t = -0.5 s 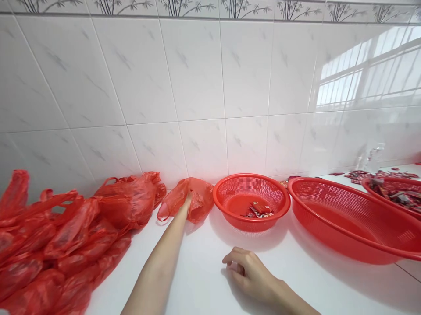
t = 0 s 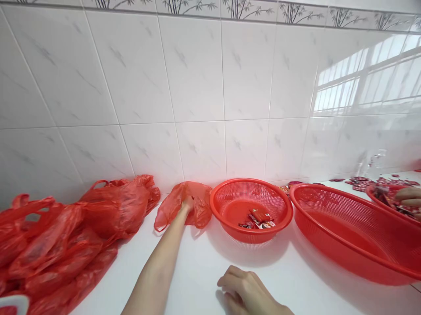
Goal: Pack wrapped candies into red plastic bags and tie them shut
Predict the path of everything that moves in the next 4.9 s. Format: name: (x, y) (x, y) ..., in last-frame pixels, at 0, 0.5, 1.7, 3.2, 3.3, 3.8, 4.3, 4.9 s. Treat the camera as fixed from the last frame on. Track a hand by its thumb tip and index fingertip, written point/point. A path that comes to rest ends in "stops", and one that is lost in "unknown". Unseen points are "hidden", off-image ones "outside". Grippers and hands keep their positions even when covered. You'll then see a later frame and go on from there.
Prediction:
empty red plastic bag: hidden (189, 212) hidden (216, 256) (214, 259) (201, 262) (214, 251) (221, 259)
translucent red plastic bag: (181, 203) (175, 212) hidden (151, 233) stops
right hand: (225, 296)/(218, 300) (225, 302)/(208, 280) (223, 293)/(214, 271) (245, 244)/(251, 264) (246, 244)/(250, 263) (250, 241)/(258, 265) (248, 265)/(252, 259) (240, 266)/(248, 292)

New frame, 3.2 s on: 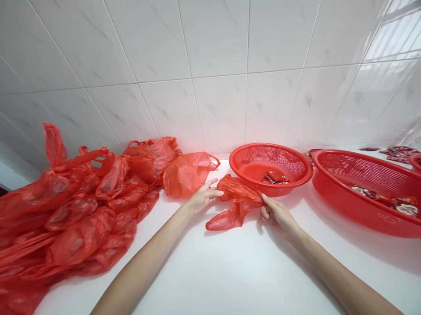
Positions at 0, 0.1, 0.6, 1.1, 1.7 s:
empty red plastic bag: (236, 199) (234, 202) (223, 203) (233, 197) (240, 201)
left hand: (222, 192)/(220, 178) (225, 198)/(224, 183) (206, 188)/(205, 183) (235, 207)/(238, 208) (226, 194)/(224, 180)
right hand: (262, 193)/(265, 208) (262, 193)/(264, 208) (267, 191)/(271, 209) (261, 209)/(264, 206) (257, 207)/(262, 224)

